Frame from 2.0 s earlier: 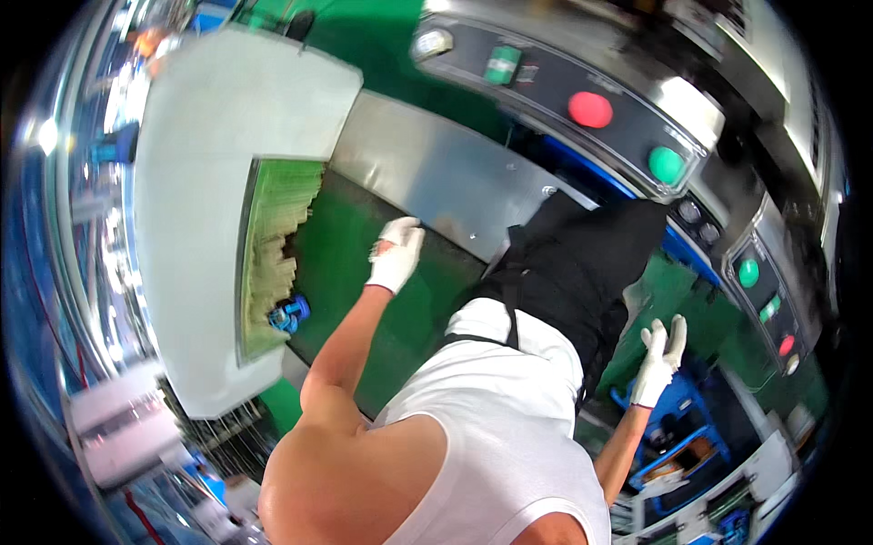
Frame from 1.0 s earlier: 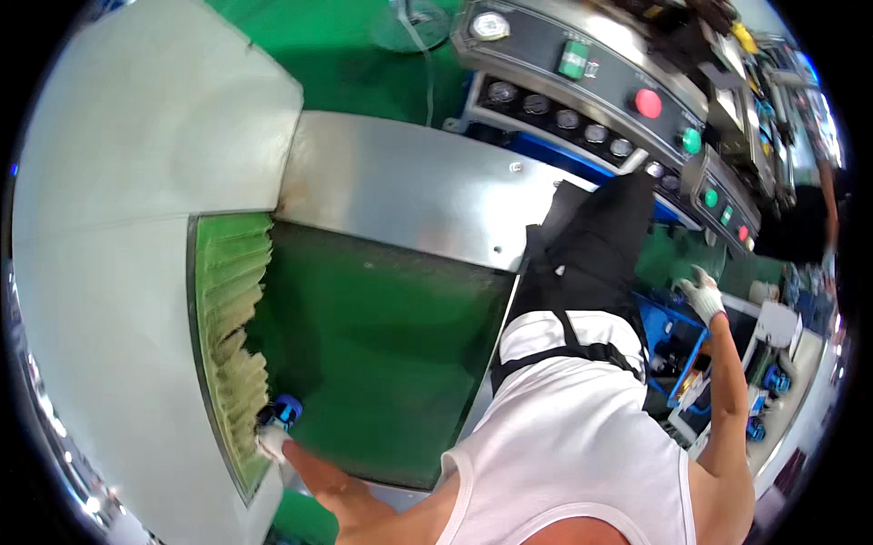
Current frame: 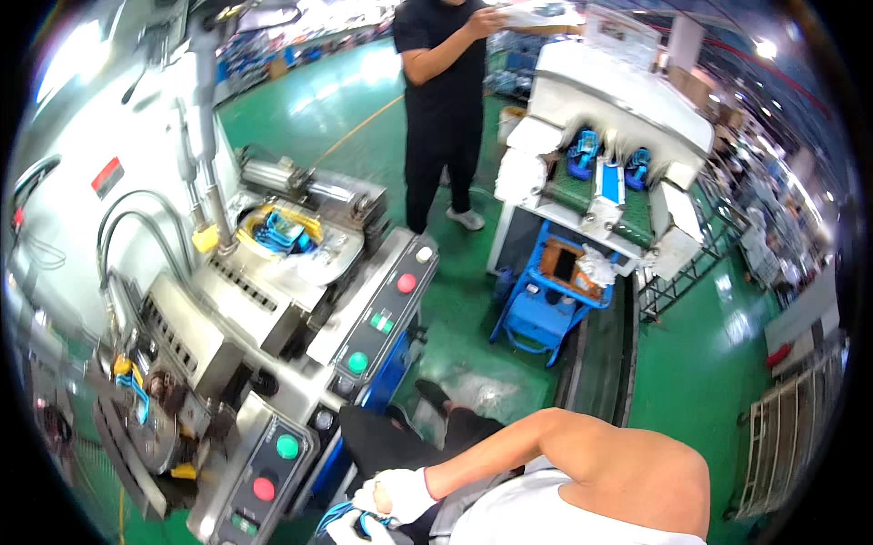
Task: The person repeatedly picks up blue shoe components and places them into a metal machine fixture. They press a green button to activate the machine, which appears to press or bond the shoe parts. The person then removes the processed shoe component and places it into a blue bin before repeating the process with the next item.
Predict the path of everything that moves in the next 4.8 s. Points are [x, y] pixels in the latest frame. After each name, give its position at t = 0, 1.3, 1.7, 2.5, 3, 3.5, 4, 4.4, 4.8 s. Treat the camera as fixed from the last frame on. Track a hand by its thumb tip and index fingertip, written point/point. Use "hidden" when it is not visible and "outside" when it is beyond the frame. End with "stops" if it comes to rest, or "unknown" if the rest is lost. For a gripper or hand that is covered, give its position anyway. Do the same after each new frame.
blue and black sneaker: [348, 520] [376, 452] [367, 450] [400, 436] [440, 388] [446, 390] [450, 381] [465, 366] [478, 353]
blue and black sneaker: [281, 233] [281, 233] [281, 233] [281, 233] [281, 233] [281, 233] [282, 244] [280, 231] [398, 445]
left hand: [365, 516]/[357, 514] [408, 473]/[391, 465] [411, 473]/[393, 464] [412, 462]/[387, 434] [299, 316]/[278, 288] [276, 241]/[252, 228] [255, 223]/[252, 214] [236, 234]/[229, 214] [380, 457]/[386, 442]
right hand: [387, 523]/[366, 507] [416, 483]/[401, 463] [414, 481]/[398, 460] [430, 468]/[418, 444] [473, 428]/[465, 400] [484, 436]/[481, 433] [483, 422]/[486, 421] [480, 401]/[493, 407] [495, 377]/[493, 364]

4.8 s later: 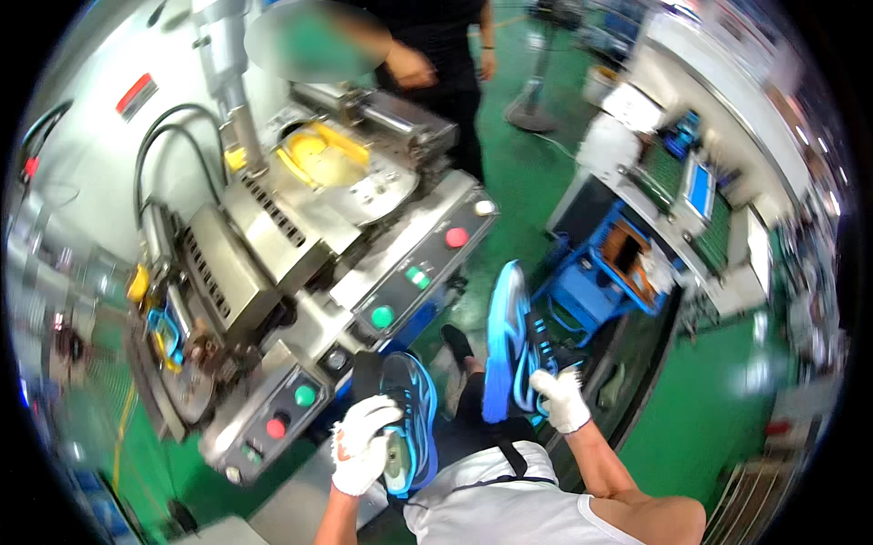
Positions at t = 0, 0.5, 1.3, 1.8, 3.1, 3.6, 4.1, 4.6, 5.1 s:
blue and black sneaker: [518, 347] [326, 144] [296, 172] [313, 127] stops
blue and black sneaker: [406, 422] [406, 429] [424, 424] [426, 409] hidden hidden hidden hidden [731, 199]
left hand: [384, 431]/[394, 418] [416, 458]/[424, 437] [415, 449]/[416, 434] [419, 434]/[419, 419] [487, 418]/[483, 393] [358, 516]/[350, 514] outside outside outside
right hand: [528, 372]/[530, 353] [351, 135]/[366, 132] [342, 168]/[335, 139] [407, 321]/[397, 280] unknown

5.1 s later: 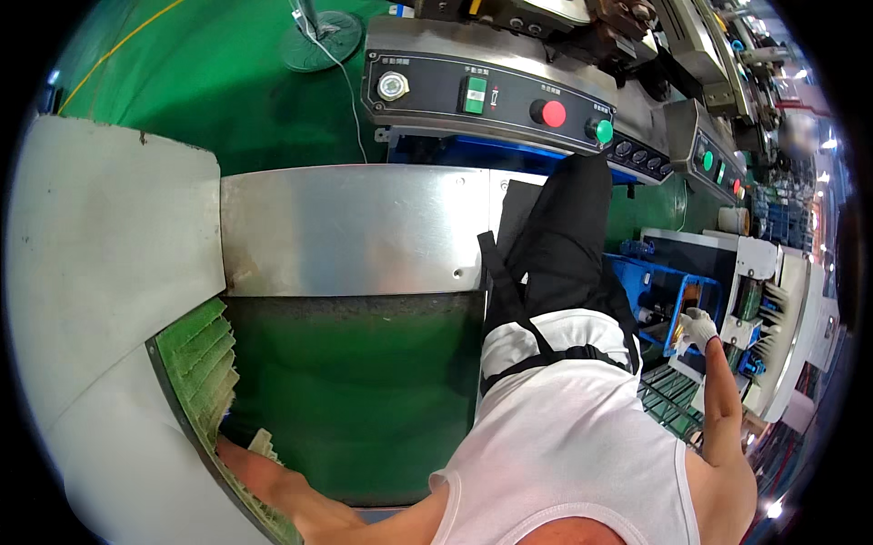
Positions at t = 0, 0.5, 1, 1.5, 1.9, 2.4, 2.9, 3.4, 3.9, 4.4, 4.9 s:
blue and black sneaker: outside outside outside outside outside outside [351, 192] [359, 229] [352, 226] [388, 263] [670, 264]
blue and black sneaker: [247, 409] [272, 372] [346, 354] [559, 246] [666, 232] [630, 230] [647, 41] outside outside outside outside
left hand: [202, 399]/[186, 403] [275, 380]/[253, 402] [332, 352]/[320, 349] [580, 222]/[578, 194] outside outside [347, 235]/[302, 203] [376, 274]/[347, 247] [375, 266]/[345, 246] [384, 248]/[374, 243] [680, 241]/[679, 235]
right hand: [681, 317]/[686, 312] [645, 244]/[646, 222] [514, 308]/[492, 263] [529, 269]/[517, 213] [677, 276]/[646, 223] [649, 274]/[637, 240] [678, 77]/[666, 66] outside outside [540, 167]/[554, 109] [622, 313]/[651, 258]

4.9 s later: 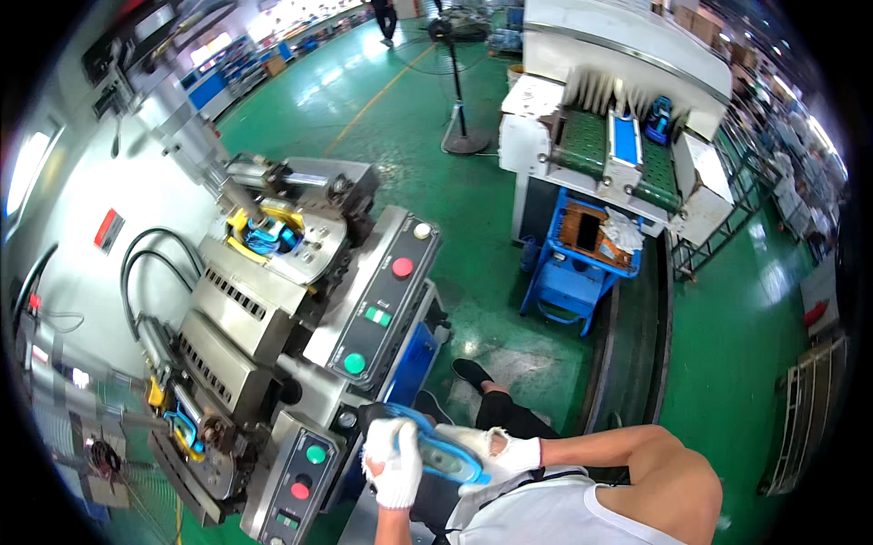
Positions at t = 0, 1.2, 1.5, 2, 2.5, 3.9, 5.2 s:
blue and black sneaker: [430, 447] hidden hidden hidden hidden [602, 100] [602, 100]
blue and black sneaker: hidden hidden outside outside outside outside [480, 367]
left hand: [411, 429]/[409, 425] [436, 458]/[424, 450] [400, 526]/[393, 525] outside outside outside [271, 250]/[250, 244]
right hand: [466, 488]/[440, 433] [585, 148]/[595, 139] [512, 331]/[514, 309] [451, 351]/[440, 328] [491, 266]/[483, 248] [412, 488]/[384, 487] [508, 397]/[505, 383]

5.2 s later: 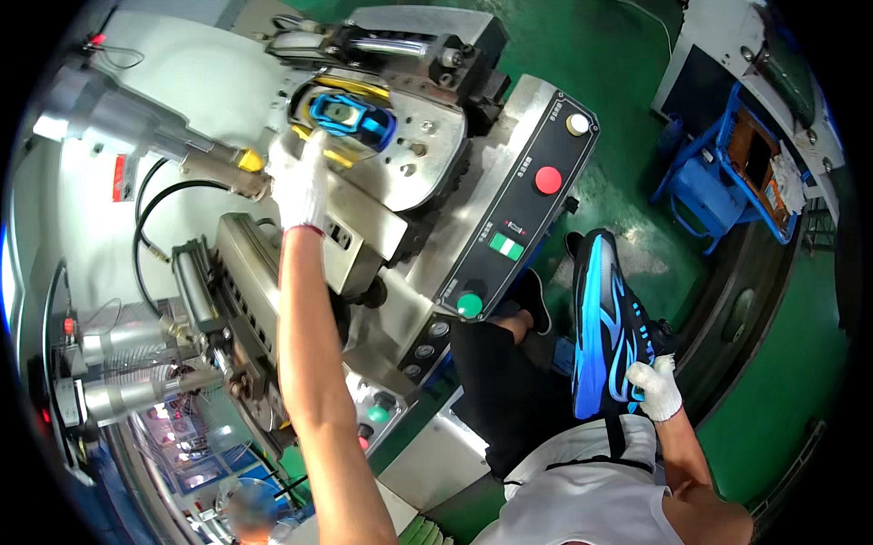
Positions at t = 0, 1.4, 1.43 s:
blue and black sneaker: [352, 119] [487, 404] [487, 402]
blue and black sneaker: [610, 327] [329, 128] [335, 128]
left hand: [322, 137]/[293, 131] [480, 443]/[487, 427] [481, 445]/[488, 427]
right hand: [627, 371]/[628, 341] [340, 110]/[361, 71] [344, 114]/[360, 77]

